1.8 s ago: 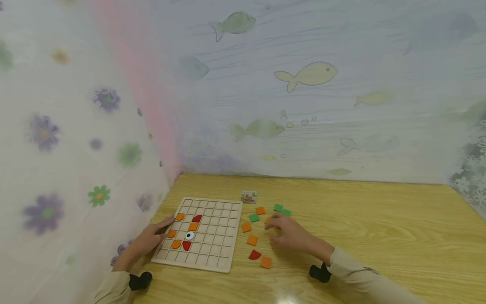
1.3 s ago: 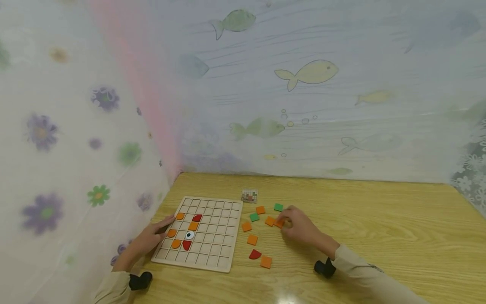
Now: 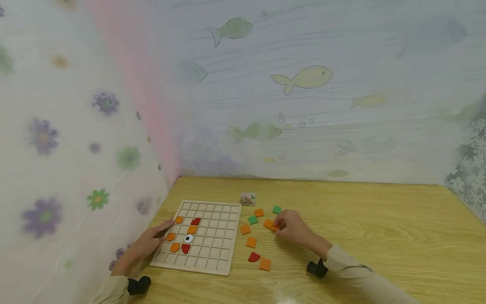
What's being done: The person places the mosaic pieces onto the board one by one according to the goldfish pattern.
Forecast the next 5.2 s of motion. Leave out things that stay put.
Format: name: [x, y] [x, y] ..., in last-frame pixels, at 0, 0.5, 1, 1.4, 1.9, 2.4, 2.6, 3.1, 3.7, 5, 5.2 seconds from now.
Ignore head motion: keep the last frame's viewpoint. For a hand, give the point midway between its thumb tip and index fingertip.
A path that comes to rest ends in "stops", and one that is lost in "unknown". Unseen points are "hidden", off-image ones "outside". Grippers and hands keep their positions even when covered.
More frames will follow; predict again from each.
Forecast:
orange square tile: [275, 228] [263, 229] [252, 226] [242, 227] [227, 228] [213, 230] [209, 231] [201, 231] stops
right hand: [273, 229] [260, 229] [249, 228] [240, 228] [224, 229] [209, 232] [206, 233] [199, 233] [199, 232] [228, 227] [236, 226]

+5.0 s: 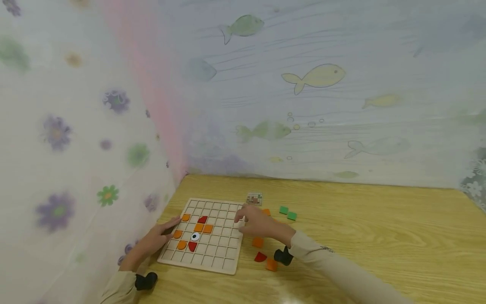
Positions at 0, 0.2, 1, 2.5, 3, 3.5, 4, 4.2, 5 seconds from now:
orange square tile: hidden hidden [275, 224] [268, 226] [257, 228] [247, 231] [231, 230] [226, 230] [216, 230]
right hand: [235, 226] [243, 225] [271, 226] [265, 227] [255, 230] [244, 232] [228, 233] [223, 232] [215, 231]

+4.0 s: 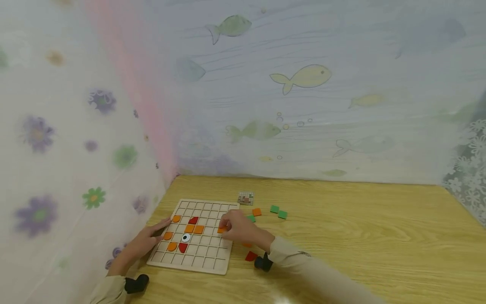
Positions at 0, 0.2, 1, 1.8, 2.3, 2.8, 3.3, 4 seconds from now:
orange square tile: [222, 231] [217, 231] [207, 230] stops
orange square tile: [256, 212] [256, 212] [256, 212] [256, 212] [256, 212] [257, 213] [259, 213] [259, 222]
right hand: [219, 233] [214, 233] [206, 231] [206, 231] [219, 223] [241, 215] [253, 216] [258, 222]

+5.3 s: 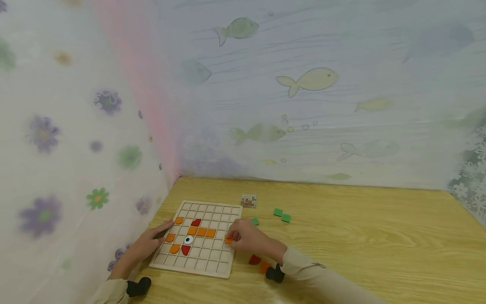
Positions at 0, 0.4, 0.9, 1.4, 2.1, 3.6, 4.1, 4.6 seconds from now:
orange square tile: [229, 241] [217, 241] [207, 242] [198, 242] stops
right hand: [226, 242] [215, 242] [204, 242] [202, 244] [201, 246] [241, 256] [261, 269] [264, 274]

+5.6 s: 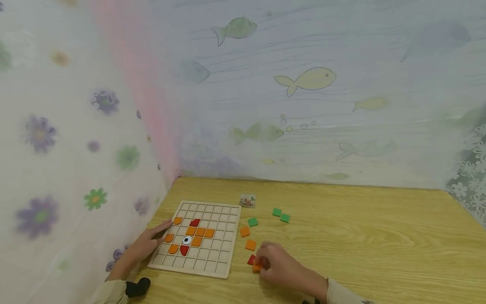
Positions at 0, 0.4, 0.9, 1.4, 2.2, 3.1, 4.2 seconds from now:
orange square tile: [257, 267] [248, 258] [233, 248] [220, 244] [208, 243] stops
right hand: [258, 267] [248, 258] [230, 250] [219, 246] [207, 244] [206, 245] [241, 236]

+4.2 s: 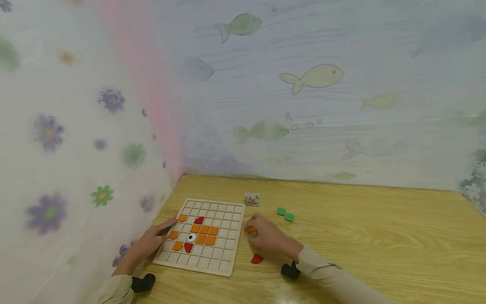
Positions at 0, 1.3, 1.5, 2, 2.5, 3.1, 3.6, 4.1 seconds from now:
orange square tile: [250, 230] [252, 236] [248, 239] [235, 243] [221, 247] [204, 250] [197, 252] [197, 250]
right hand: [244, 235] [249, 237] [246, 238] [232, 244] [217, 249] [200, 251] stops

